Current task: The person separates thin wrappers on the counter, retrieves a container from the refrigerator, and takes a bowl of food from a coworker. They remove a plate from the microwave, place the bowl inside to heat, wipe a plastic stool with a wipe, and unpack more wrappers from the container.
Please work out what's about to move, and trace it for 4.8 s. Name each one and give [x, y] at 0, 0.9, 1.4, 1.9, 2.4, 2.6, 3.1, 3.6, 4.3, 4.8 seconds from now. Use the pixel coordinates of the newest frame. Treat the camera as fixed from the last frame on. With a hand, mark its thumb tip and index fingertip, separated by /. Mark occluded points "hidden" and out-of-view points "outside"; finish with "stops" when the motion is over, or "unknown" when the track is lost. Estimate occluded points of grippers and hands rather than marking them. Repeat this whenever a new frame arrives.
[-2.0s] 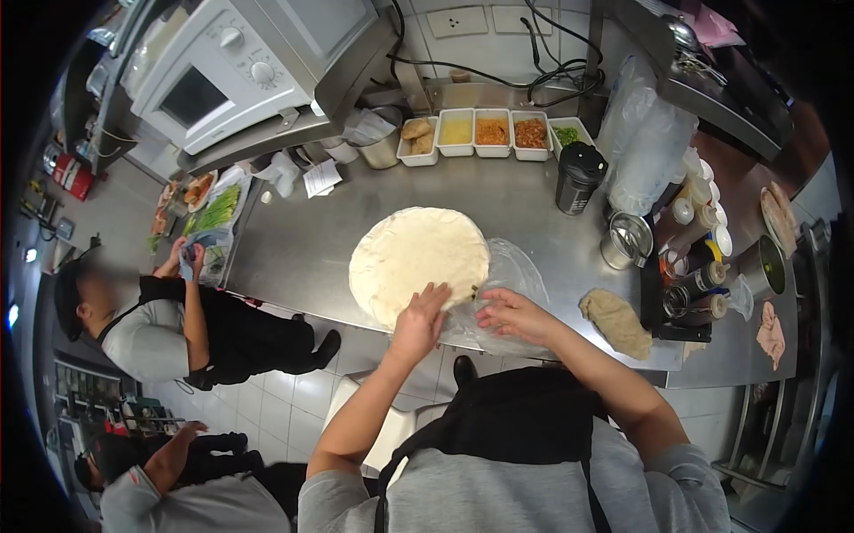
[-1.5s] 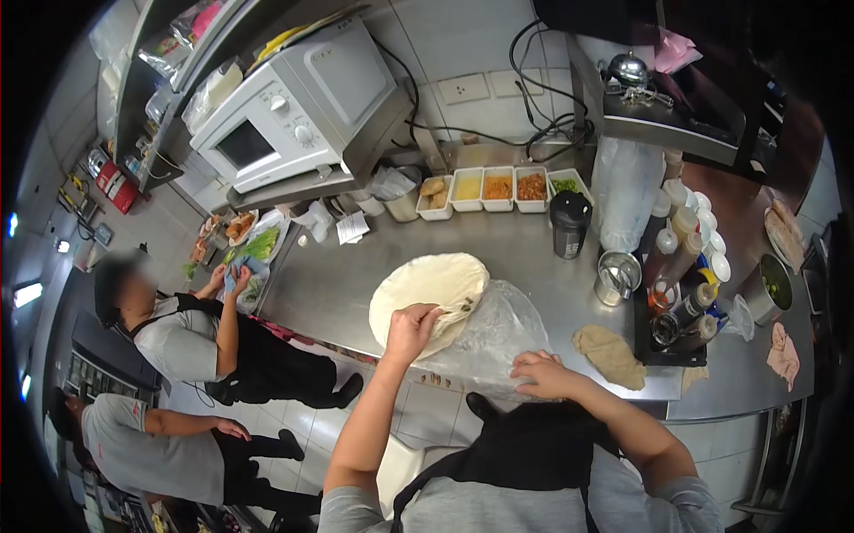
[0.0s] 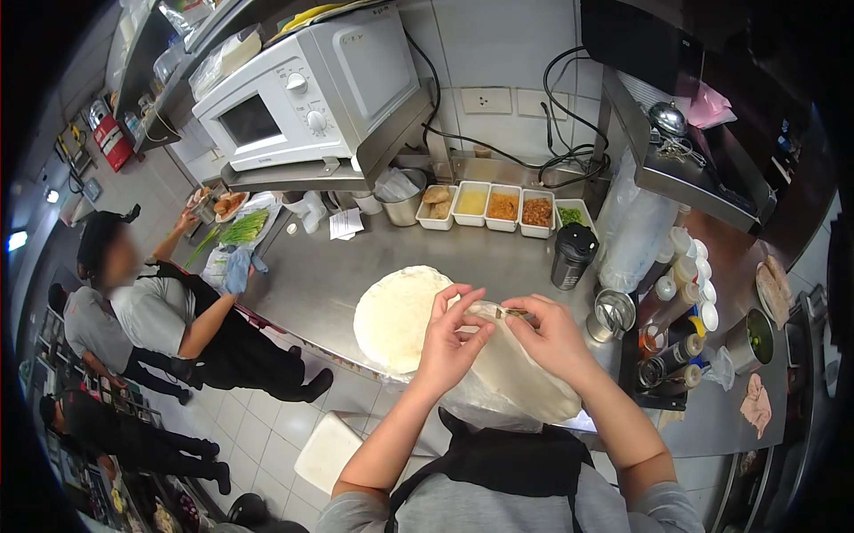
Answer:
stack of round wrappers with green leaf strip: [520, 366] [517, 395] [523, 402] [525, 402] [523, 397] [530, 391] [530, 383] [533, 394] stops
left hand: [491, 324]/[486, 295] [488, 389]/[495, 383] [483, 388]/[489, 379] [489, 390]/[490, 384] [499, 387]/[500, 390] [507, 388]/[504, 392] [495, 396]/[493, 399] [515, 382]/[519, 367] [516, 387]/[521, 380] [513, 390]/[518, 384]
right hand: [510, 322]/[510, 310] [516, 362]/[525, 370] [522, 365]/[530, 375] [526, 364]/[532, 373] [521, 362]/[525, 352] [517, 374]/[517, 349] [537, 347]/[536, 333] [546, 359]/[533, 353] [544, 364]/[541, 359] [544, 349]/[553, 352]

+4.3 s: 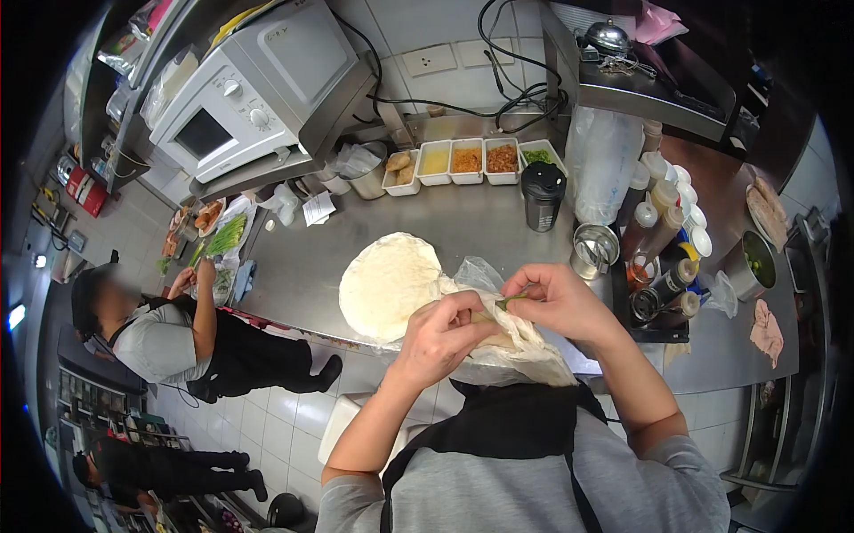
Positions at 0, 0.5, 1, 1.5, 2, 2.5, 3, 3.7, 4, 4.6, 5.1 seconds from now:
stack of round wrappers with green leaf strip: [510, 340] [511, 339] [514, 339] [513, 340] [510, 342] [510, 333] [509, 334] [503, 330] [464, 263] [481, 284] [489, 296]
left hand: [487, 335]/[490, 326] [485, 339]/[487, 331] [493, 330]/[495, 327] [496, 334]/[495, 330] [492, 336]/[492, 330] [488, 335]/[486, 332] [482, 342]/[492, 333] [488, 332]/[486, 318] [467, 271]/[411, 225] [469, 265]/[471, 254] [439, 276]/[449, 270]
right hand: [512, 307]/[509, 302] [509, 291]/[521, 292] [511, 306]/[507, 303] [507, 305]/[498, 293] [502, 312]/[498, 304] [508, 283]/[509, 287] [521, 300]/[516, 279] [495, 281]/[487, 263] [500, 257]/[495, 231] [495, 256]/[498, 215] [502, 270]/[496, 253]

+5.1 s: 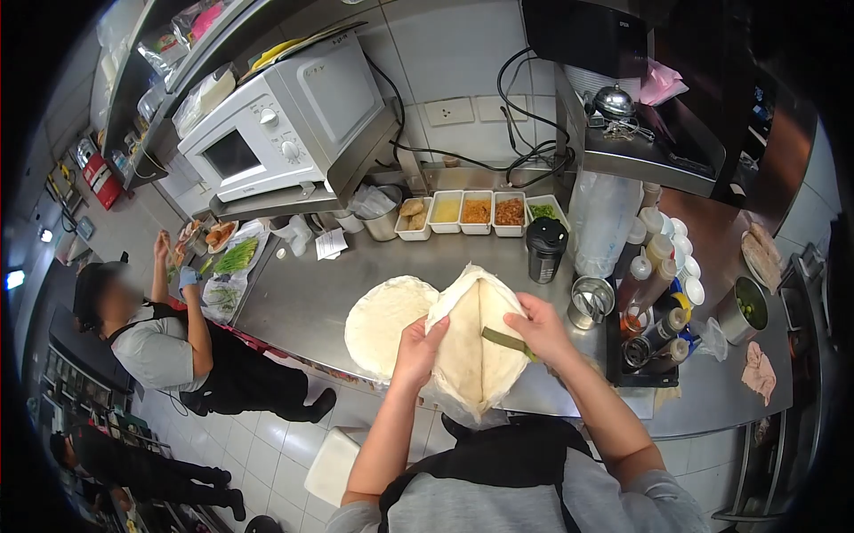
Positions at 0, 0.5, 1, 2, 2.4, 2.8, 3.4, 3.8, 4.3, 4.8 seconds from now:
stack of round wrappers with green leaf strip: [491, 340] [498, 362] [501, 353] [575, 314] [567, 312] [510, 326] [518, 348] [515, 341] [553, 341] [571, 344]
thin stack of round pale wrappers: [451, 344] [464, 376] [458, 358] [395, 358] [388, 339] [376, 331] stops
clear plastic bag with marker writing: [480, 315] [480, 315] [480, 315] [480, 315] [480, 315] [480, 315] [480, 315] [480, 315] [381, 264] [408, 289]
left hand: [447, 319]/[456, 314] [483, 307]/[466, 318] [437, 323]/[447, 337] [330, 350]/[347, 349] [347, 352]/[336, 348] [443, 302]/[450, 284] [463, 330]/[469, 323] [427, 374]/[422, 339] [353, 250]/[366, 262] [403, 324]/[423, 339]
right hand: [504, 316]/[500, 301] [491, 315]/[499, 304] [513, 317]/[504, 313] [624, 295]/[616, 289] [636, 284]/[621, 265] [579, 301]/[568, 280] [572, 303]/[568, 295] [570, 319]/[573, 302] [607, 345]/[617, 328] [621, 357]/[630, 342]

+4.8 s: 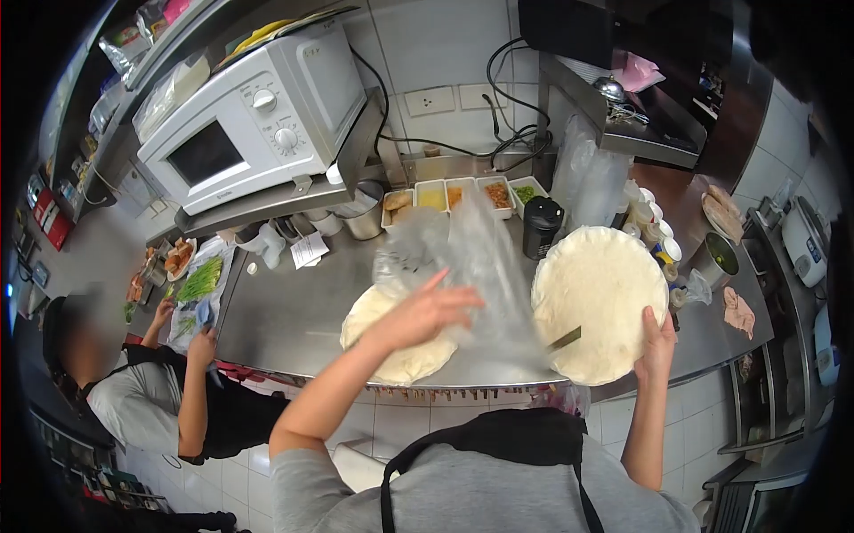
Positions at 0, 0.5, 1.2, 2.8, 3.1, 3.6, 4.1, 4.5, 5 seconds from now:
stack of round wrappers with green leaf strip: [599, 305] [583, 300] [578, 273] [449, 308] [450, 301] [464, 295] [551, 391] [677, 387] [760, 438]
clear plastic bag with marker writing: [460, 273] [421, 307] [427, 310] [465, 327] [484, 326] [465, 310] [560, 388] [672, 402] [764, 426]
left hand: [441, 315]/[467, 326] [479, 290]/[469, 268] [464, 287]/[465, 286] [490, 418]/[491, 418] [433, 388]/[427, 328] [487, 347]/[500, 330] [593, 339]/[601, 346] [673, 415]/[666, 420] [751, 434]/[745, 432]
right hand: [647, 307]/[648, 294] [630, 301]/[628, 289] [628, 278]/[625, 264] [495, 324]/[483, 312] [593, 352]/[583, 346] [482, 375]/[474, 360] [548, 382]/[557, 332] [688, 425]/[690, 400] [809, 394]/[794, 410]

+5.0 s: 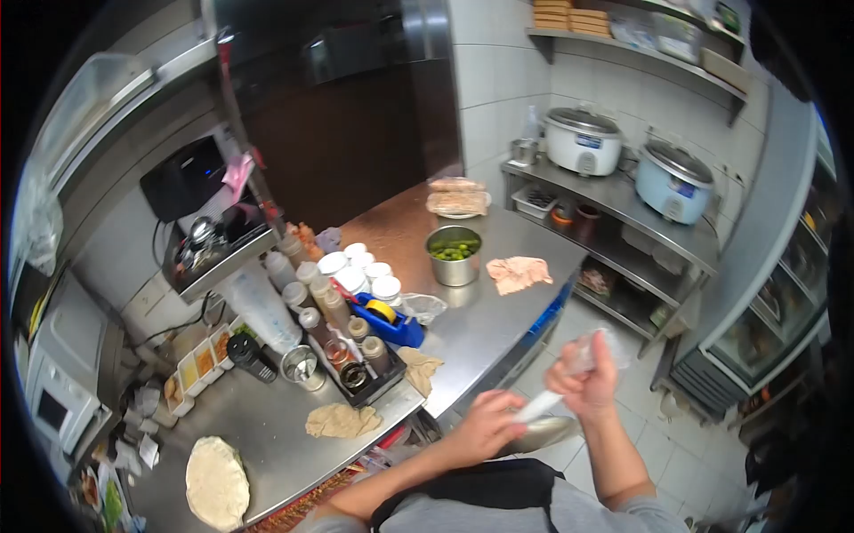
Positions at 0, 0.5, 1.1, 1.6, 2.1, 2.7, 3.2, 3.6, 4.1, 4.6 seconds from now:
stack of round wrappers with green leaf strip: [536, 433] [550, 344] [554, 262] [490, 267] hidden hidden [522, 290] [507, 291] [473, 237] [442, 193]
clear plastic bag with marker writing: [550, 406] [582, 270] [552, 253] [500, 262] [539, 270] [508, 271] [520, 283] [509, 279] [522, 270] [440, 187]
left hand: [524, 432]/[523, 429] [564, 340]/[559, 321] [524, 200]/[530, 198] [539, 224]/[523, 196] [556, 229]/[553, 215] [522, 238]/[502, 225] [531, 226]/[517, 207] [531, 229]/[529, 208] [519, 210]/[517, 207] [458, 266]/[456, 261]
right hand: [597, 327]/[577, 367] [556, 248]/[555, 258] [547, 213]/[543, 214] [539, 215]/[533, 210] [524, 239]/[518, 250] [526, 232]/[525, 228] [529, 239]/[517, 233] [518, 228]/[521, 224] [529, 248]/[518, 244] [445, 136]/[438, 135]

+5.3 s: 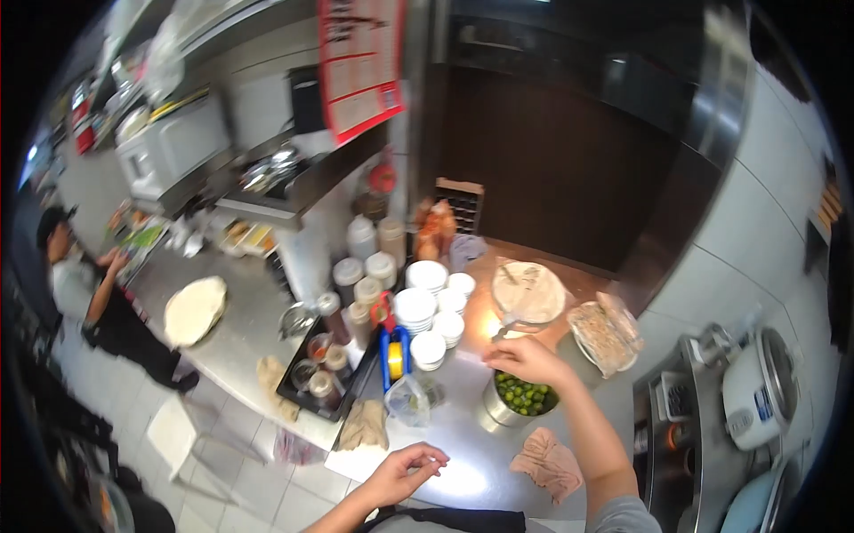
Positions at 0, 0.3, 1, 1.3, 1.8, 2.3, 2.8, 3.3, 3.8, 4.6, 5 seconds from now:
thin stack of round pale wrappers: [195, 310] [195, 310] [195, 310] [195, 310] [195, 310] [195, 310] [173, 280] [202, 310] stops
beige wiping cloth: [276, 386] [276, 386] [260, 377] [262, 346] [252, 282] [236, 358] stops
left hand: [437, 468]/[444, 460] [401, 508]/[407, 496] [170, 493]/[171, 486] [165, 465]/[166, 457] [149, 404]/[148, 395] [184, 338]/[189, 321] [147, 261]/[152, 257] [177, 332]/[185, 316] [187, 328]/[189, 325] [187, 311]/[190, 308] [188, 310]/[192, 302]
right hand: [495, 364]/[489, 357] [493, 413]/[482, 402] [251, 410]/[250, 395] [262, 357]/[252, 343] [253, 296]/[247, 286] [241, 354]/[236, 346] [171, 290]/[181, 287] [211, 312]/[202, 313] [197, 329]/[203, 326] [200, 327]/[209, 316] [204, 312]/[214, 300]

